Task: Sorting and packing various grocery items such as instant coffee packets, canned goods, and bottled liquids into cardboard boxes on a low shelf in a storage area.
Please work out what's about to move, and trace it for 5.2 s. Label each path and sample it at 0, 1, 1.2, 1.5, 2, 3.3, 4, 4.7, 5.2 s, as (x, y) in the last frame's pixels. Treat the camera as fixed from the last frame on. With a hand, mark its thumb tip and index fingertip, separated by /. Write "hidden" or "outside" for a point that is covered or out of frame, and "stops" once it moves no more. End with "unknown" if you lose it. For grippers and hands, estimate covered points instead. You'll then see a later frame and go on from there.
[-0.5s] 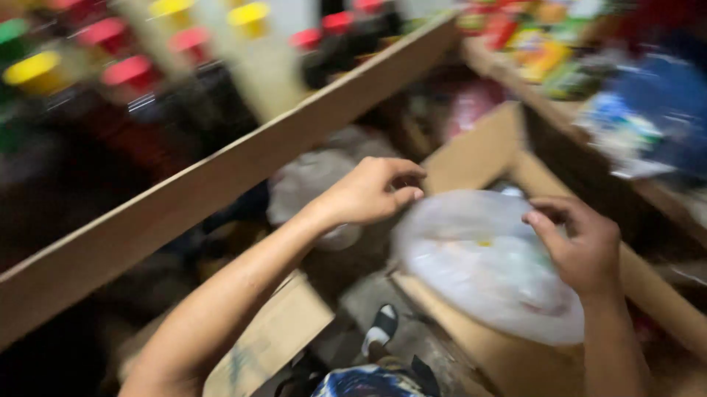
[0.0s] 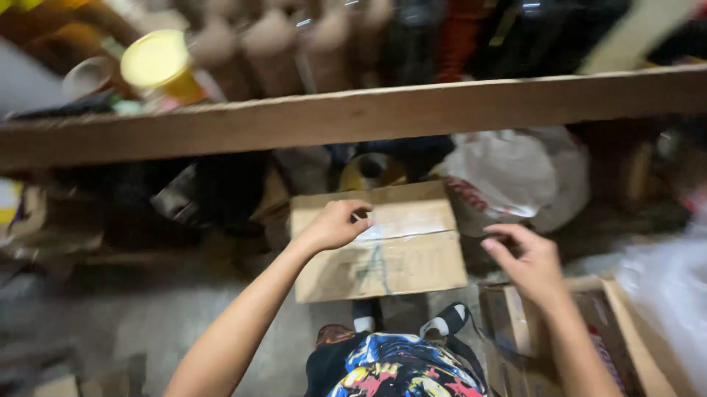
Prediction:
cardboard grocery box with handwriting: (378, 243) (378, 243) (378, 243) (378, 243) (378, 243) (378, 243) (378, 243) (341, 227) (355, 230)
gray-blue tying string: (376, 262) (361, 251) (363, 252) (364, 238) (366, 218) (369, 207) (496, 346) (458, 289) hidden
left hand: (374, 224)/(372, 211) (365, 250)/(364, 253) (368, 252)/(366, 254) (366, 250)/(367, 253) (372, 249)/(375, 251) (385, 305)/(393, 298) (399, 310)/(404, 304) (330, 246)/(324, 232) (349, 300)/(349, 281)
right hand: (488, 243)/(490, 229) (366, 245)/(371, 252) (371, 234)/(375, 242) (390, 187)/(388, 192) (429, 144)/(429, 158) (371, 219)/(364, 220) (622, 344)/(619, 340) (461, 303)/(473, 296) (448, 242)/(454, 232)

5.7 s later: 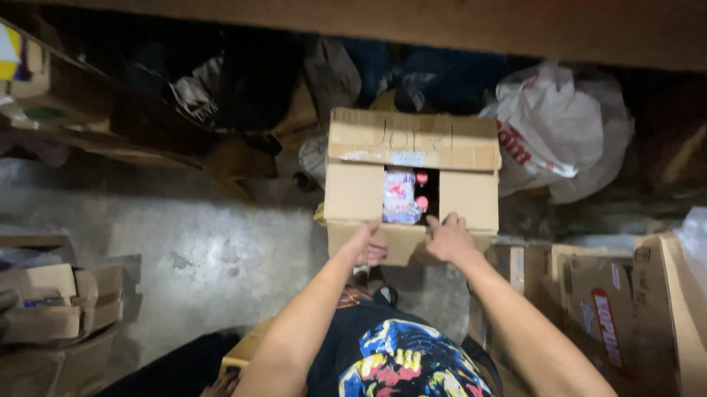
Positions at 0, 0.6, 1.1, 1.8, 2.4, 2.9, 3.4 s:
cardboard grocery box with handwriting: (412, 190) (404, 193) (407, 201) (393, 195) (392, 192) (404, 203) (415, 190)
left hand: (376, 216)/(387, 245) (392, 229)/(388, 223) (380, 231)/(373, 217) (291, 211)/(296, 196) (309, 193)/(293, 188) (317, 186)/(312, 170) (343, 121)/(340, 104)
right hand: (426, 237)/(429, 218) (469, 255)/(479, 232) (510, 237)/(547, 224) (465, 232)/(502, 214) (462, 221)/(503, 210) (469, 213)/(485, 212) (494, 166)/(525, 144)

